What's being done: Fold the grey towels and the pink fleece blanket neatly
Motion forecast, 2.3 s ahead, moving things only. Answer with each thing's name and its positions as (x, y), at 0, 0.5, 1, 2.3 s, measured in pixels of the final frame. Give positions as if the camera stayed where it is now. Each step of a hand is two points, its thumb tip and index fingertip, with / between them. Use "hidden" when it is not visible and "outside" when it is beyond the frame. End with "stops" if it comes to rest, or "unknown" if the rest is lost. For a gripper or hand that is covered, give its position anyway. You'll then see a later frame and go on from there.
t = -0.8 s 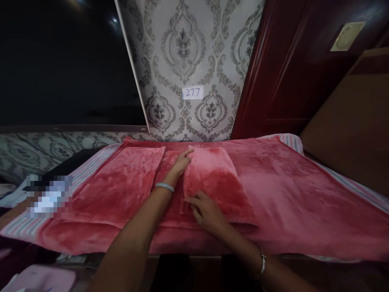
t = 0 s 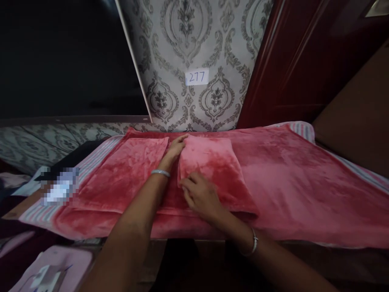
pink fleece blanket: (172, 174) (167, 176) stops
left hand: (186, 149)/(188, 138) (183, 147)/(184, 138) (184, 153)/(185, 146) (244, 217)/(241, 196)
right hand: (187, 189)/(180, 188) (176, 194)/(171, 195) (204, 182)/(201, 167) (222, 138)/(222, 136)

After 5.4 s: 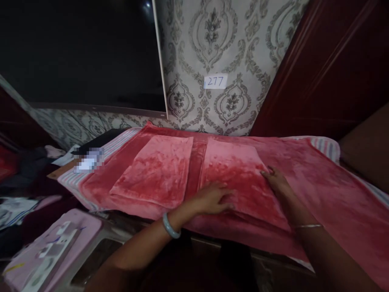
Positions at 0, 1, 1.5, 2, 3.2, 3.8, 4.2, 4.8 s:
left hand: (234, 208)/(235, 195) (204, 177)/(206, 169) (208, 191)/(210, 185) (202, 188)/(208, 180) (205, 141)/(205, 141) (214, 141)/(210, 134) (219, 161)/(212, 150) (218, 144)/(215, 138)
right hand: (259, 171)/(259, 165) (207, 204)/(204, 187) (218, 178)/(214, 173) (204, 201)/(203, 179) (212, 203)/(200, 187) (224, 173)/(218, 161) (237, 162)/(240, 156) (234, 145)/(234, 141)

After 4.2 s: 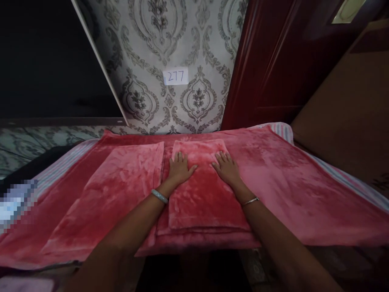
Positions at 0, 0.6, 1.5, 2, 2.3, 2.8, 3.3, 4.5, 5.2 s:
left hand: (196, 167)/(186, 155) (191, 149)/(188, 142) (191, 152)/(185, 146) (205, 206)/(205, 183) (208, 206)/(204, 183) (145, 186)/(141, 171) (154, 193)/(154, 177) (141, 161)/(137, 154) (149, 158)/(147, 151)
right hand: (213, 164)/(216, 156) (208, 146)/(207, 141) (212, 148)/(214, 145) (216, 190)/(214, 175) (217, 188)/(214, 176) (220, 189)/(216, 176) (166, 177)/(164, 164) (155, 181)/(155, 170) (153, 166)/(152, 155)

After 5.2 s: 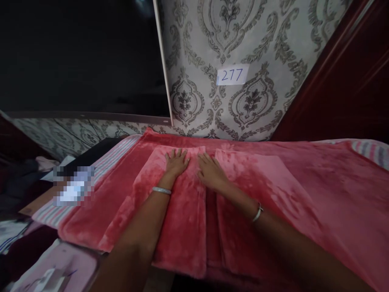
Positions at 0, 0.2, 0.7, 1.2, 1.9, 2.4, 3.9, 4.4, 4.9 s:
pink fleece blanket: (211, 203) (211, 203) (211, 203) (211, 203) (211, 203) (215, 217) (232, 223) (251, 196) (252, 201)
left hand: (188, 159)/(186, 151) (188, 159)/(187, 152) (171, 156)/(167, 151) (151, 171)/(147, 161) (145, 205)/(146, 188) (132, 207)/(129, 198) (127, 212)/(124, 206) (321, 268)/(332, 260) (323, 259)/(344, 248)
right hand: (197, 170)/(195, 157) (194, 157)/(193, 146) (195, 163)/(197, 155) (191, 164)/(194, 155) (177, 209)/(180, 186) (194, 255)/(192, 221) (196, 249)/(191, 220) unknown

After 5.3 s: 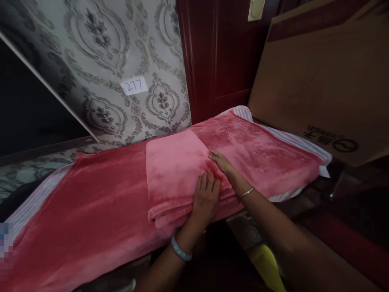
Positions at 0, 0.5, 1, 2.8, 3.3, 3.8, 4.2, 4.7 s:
pink fleece blanket: (181, 175) (182, 175) (184, 175) (135, 213) (162, 187) (164, 188) (160, 184) (163, 184)
left hand: (213, 193)/(218, 180) (221, 204)/(227, 188) (230, 220)/(230, 207) unknown
right hand: (208, 157)/(208, 154) (223, 173)/(220, 167) (220, 177)/(220, 167) (194, 166)/(192, 151) (201, 177)/(198, 169) (191, 159)/(190, 159) (190, 156)/(194, 143) (189, 160)/(190, 153)

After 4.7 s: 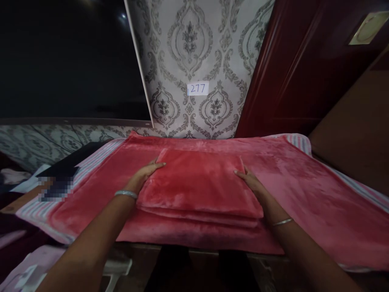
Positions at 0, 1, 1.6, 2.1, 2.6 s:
pink fleece blanket: (201, 183) (199, 175) stops
left hand: (165, 162)/(162, 153) (179, 173)/(179, 162) (186, 183)/(187, 169) (181, 191)/(194, 182) (179, 194)/(189, 185)
right hand: (233, 170)/(233, 163) (218, 185)/(216, 172) (223, 195)/(222, 178) (243, 201)/(230, 183) (240, 203)/(232, 192)

